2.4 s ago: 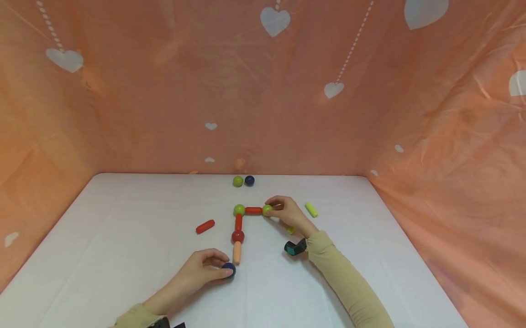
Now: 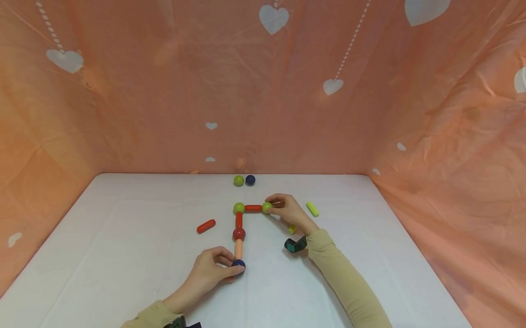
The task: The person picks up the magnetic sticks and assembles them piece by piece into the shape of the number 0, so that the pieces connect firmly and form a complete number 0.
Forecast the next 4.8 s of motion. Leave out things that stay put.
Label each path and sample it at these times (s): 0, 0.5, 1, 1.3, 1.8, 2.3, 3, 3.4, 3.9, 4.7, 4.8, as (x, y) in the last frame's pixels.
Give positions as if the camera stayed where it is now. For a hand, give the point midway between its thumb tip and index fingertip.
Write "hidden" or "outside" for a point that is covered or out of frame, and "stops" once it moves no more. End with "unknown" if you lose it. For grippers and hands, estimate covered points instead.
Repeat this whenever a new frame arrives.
magnetic stick and ball assembly: (239, 221) (235, 221) (229, 219) (229, 221) (229, 230) (229, 229) (230, 221) stops
dark blue ball: (238, 266) (231, 268) (225, 265) (226, 267) (227, 267) (227, 268) (227, 267) (231, 262) stops
red magnetic stick: (206, 226) (206, 226) (206, 226) (206, 226) (206, 227) (207, 226) (264, 246) (260, 253) (250, 262) stops
left hand: (237, 267) (229, 266) (222, 264) (224, 265) (224, 267) (224, 267) (225, 267) (228, 262) stops
right hand: (262, 207) (260, 207) (249, 198) (224, 203) (205, 222) (207, 223) (265, 244) (261, 254) (250, 261) (250, 260) (251, 256)

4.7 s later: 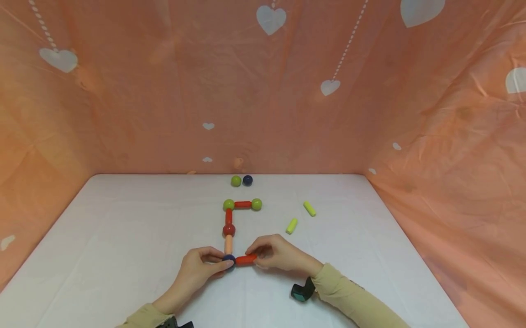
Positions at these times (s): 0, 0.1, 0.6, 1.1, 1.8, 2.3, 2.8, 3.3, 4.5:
dark blue ball: (247, 180) (247, 180) (247, 180) (247, 180) (249, 185) (255, 180) (267, 201) (272, 250) (266, 258)
right hand: (247, 259) (248, 255) (255, 185) (248, 175) (245, 186) (251, 181) (265, 203) (268, 251) (265, 256)

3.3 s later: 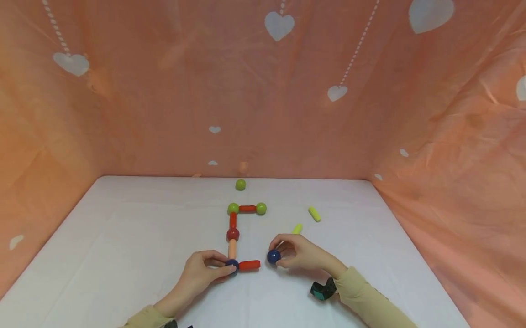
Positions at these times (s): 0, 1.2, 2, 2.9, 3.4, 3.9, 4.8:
lime magnetic stick: (298, 230) (298, 230) (296, 231) (294, 228) (284, 223) (266, 241) (266, 246)
right hand: (270, 258) (266, 263) (294, 230) (287, 230) (278, 220) (261, 237) (261, 240)

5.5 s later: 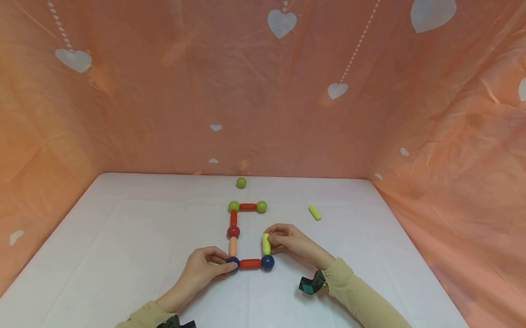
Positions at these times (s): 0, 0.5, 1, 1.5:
right hand: (263, 238) (266, 225) (252, 176) (237, 178)

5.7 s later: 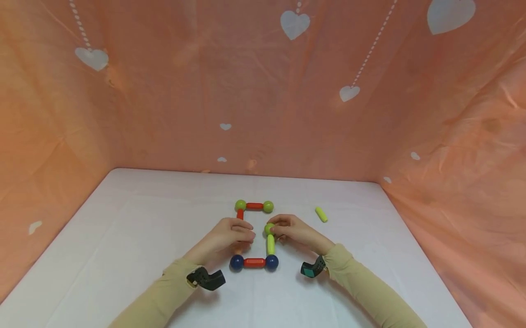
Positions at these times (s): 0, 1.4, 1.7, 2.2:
left hand: (250, 232) (234, 226) stops
right hand: (266, 227) (315, 198) (316, 206) (315, 211)

